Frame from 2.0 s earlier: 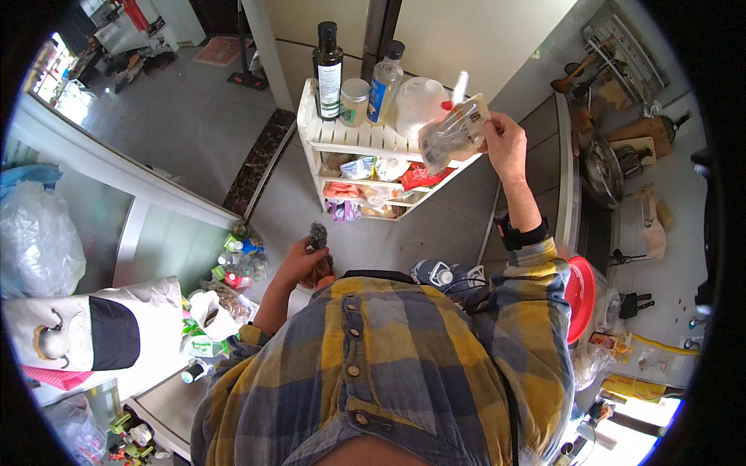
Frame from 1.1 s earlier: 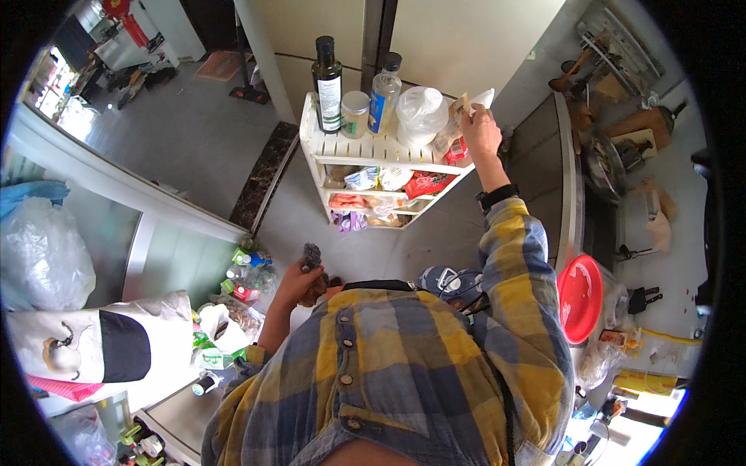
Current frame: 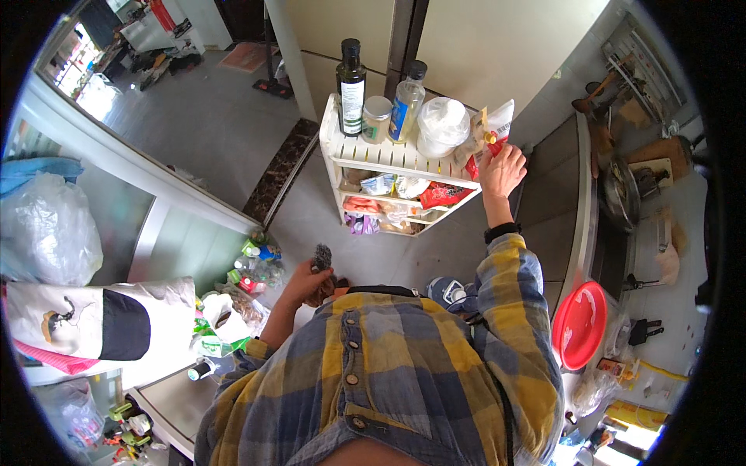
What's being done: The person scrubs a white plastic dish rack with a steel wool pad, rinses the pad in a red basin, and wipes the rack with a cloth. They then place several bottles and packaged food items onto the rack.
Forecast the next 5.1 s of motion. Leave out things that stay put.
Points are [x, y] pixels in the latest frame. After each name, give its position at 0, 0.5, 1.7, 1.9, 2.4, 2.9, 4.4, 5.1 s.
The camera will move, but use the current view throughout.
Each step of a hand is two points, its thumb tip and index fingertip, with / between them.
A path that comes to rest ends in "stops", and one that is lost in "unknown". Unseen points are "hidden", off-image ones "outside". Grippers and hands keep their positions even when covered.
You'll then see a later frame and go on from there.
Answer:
steel wool pad and brown cloth: [322, 270] [322, 269] [304, 265] [307, 265] [304, 268] [303, 270] [309, 278] [331, 258]
clear bottle with blue label: [406, 106] [406, 106] [410, 106] [404, 114] [351, 113] [345, 118] [353, 112] [353, 112]
red sauce pouch with white cap: [444, 196] [444, 196] [444, 196] [444, 196] [444, 196] [444, 196] [443, 206] [462, 240]
left hand: [331, 270]/[328, 269] [330, 269]/[327, 267] [312, 265]/[311, 262] [314, 265]/[312, 262] [311, 267]/[309, 265] [309, 267]/[307, 266] [317, 276]/[312, 276] [341, 260]/[336, 260]
right hand: [492, 152]/[506, 145] [506, 153]/[511, 156] [422, 80]/[435, 80] [416, 84]/[432, 82] [353, 88]/[371, 83] [355, 106]/[368, 86] [456, 206]/[453, 204] [478, 251]/[472, 249]

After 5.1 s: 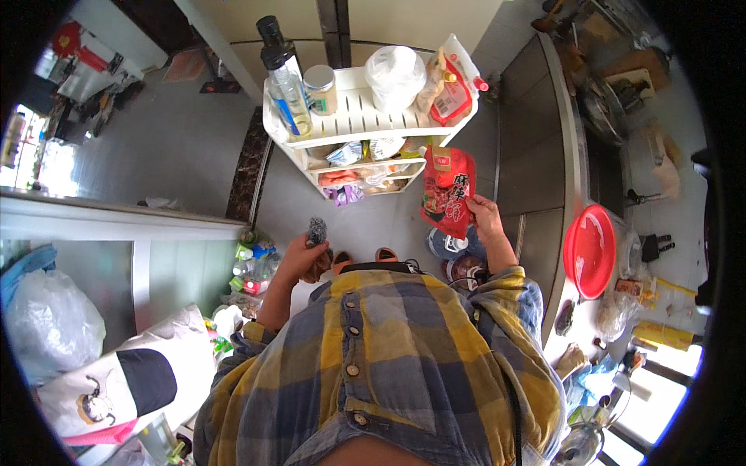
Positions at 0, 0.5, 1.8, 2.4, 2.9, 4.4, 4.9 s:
steel wool pad and brown cloth: [317, 245] [334, 164] [378, 61] [359, 97] [355, 101] [366, 221] [358, 220]
red sauce pouch with white cap: [448, 190] [481, 178] [478, 157] [410, 141] [391, 135] [399, 129] [395, 158]
white plastic tub with bag: [395, 77] [395, 77] [397, 79] [365, 77] stops
left hand: [327, 244]/[323, 245] [349, 163]/[347, 172] [400, 61]/[387, 36] [366, 90]/[369, 102] [360, 98]/[365, 108] [367, 166]/[387, 174] [352, 181]/[375, 180]
right hand: [467, 198]/[460, 197] [505, 184]/[493, 175] [497, 173]/[491, 166] [429, 121]/[422, 118] [413, 118]/[404, 112] [389, 109]/[377, 111] [385, 131]/[369, 125]

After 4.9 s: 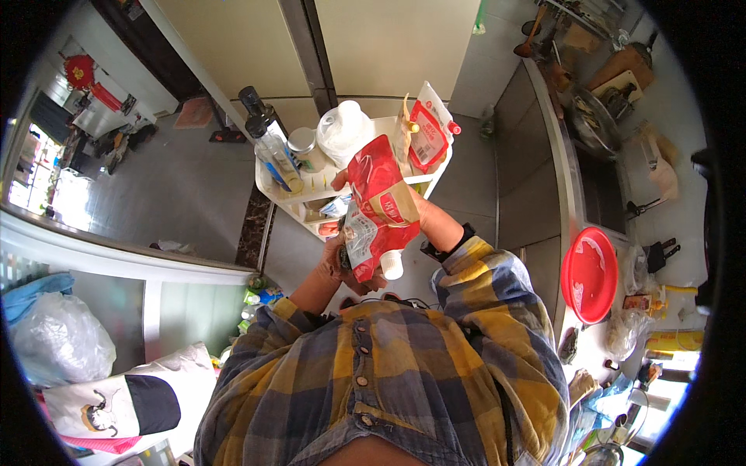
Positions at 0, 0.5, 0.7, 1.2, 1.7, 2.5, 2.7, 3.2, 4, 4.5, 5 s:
steel wool pad and brown cloth: [351, 268] [354, 250] [363, 244] [310, 270] [295, 287] [305, 287] [306, 288] [300, 294] [299, 328] [305, 319] [311, 329]
red sauce pouch with white cap: [378, 210] [394, 201] [394, 191] [398, 131] [402, 124] [400, 131] [385, 137] stops
small white packet: [377, 197] [377, 197] [377, 197] [377, 197] [377, 197] [377, 197] [377, 197] [377, 197] [371, 202] [391, 198] [385, 196]
left hand: [344, 232]/[366, 229] [350, 216]/[371, 210] [359, 211]/[377, 209] [309, 247]/[320, 246] [288, 263]/[300, 260] [300, 266]/[310, 265] [301, 266]/[311, 265] [292, 271]/[302, 269] [289, 308]/[296, 306] [299, 299]/[308, 299] [300, 304]/[307, 303]
right hand: [356, 189]/[341, 184] [433, 184]/[424, 189] [426, 173]/[424, 171] [410, 104]/[412, 102] [413, 90]/[417, 91] [408, 100]/[413, 95] [388, 105]/[395, 104] [402, 171]/[400, 171] [367, 187]/[376, 179] [385, 199]/[385, 196] [380, 200]/[382, 202]

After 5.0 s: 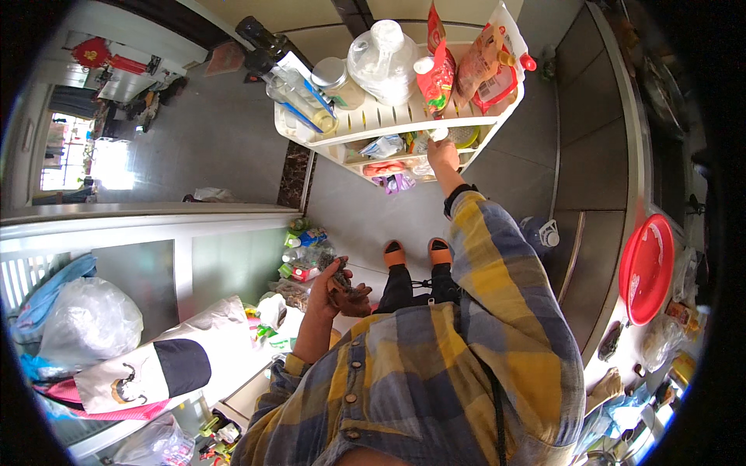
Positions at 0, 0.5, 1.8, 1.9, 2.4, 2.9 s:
steel wool pad and brown cloth: [346, 290] [336, 292] [342, 237] [341, 236] [334, 243] [333, 250]
green and yellow pouch: [415, 142] [409, 143] [478, 157] [491, 144] [471, 81] [469, 81]
left hand: [334, 261]/[343, 260] [322, 264]/[332, 261] [336, 208]/[349, 207] [335, 209]/[347, 208] [327, 217]/[338, 215] [324, 224]/[335, 221]
right hand: [431, 141]/[434, 143] [408, 130]/[416, 134] [508, 144]/[498, 148] [518, 133]/[507, 137] [484, 85]/[487, 80] [485, 81]/[486, 76]

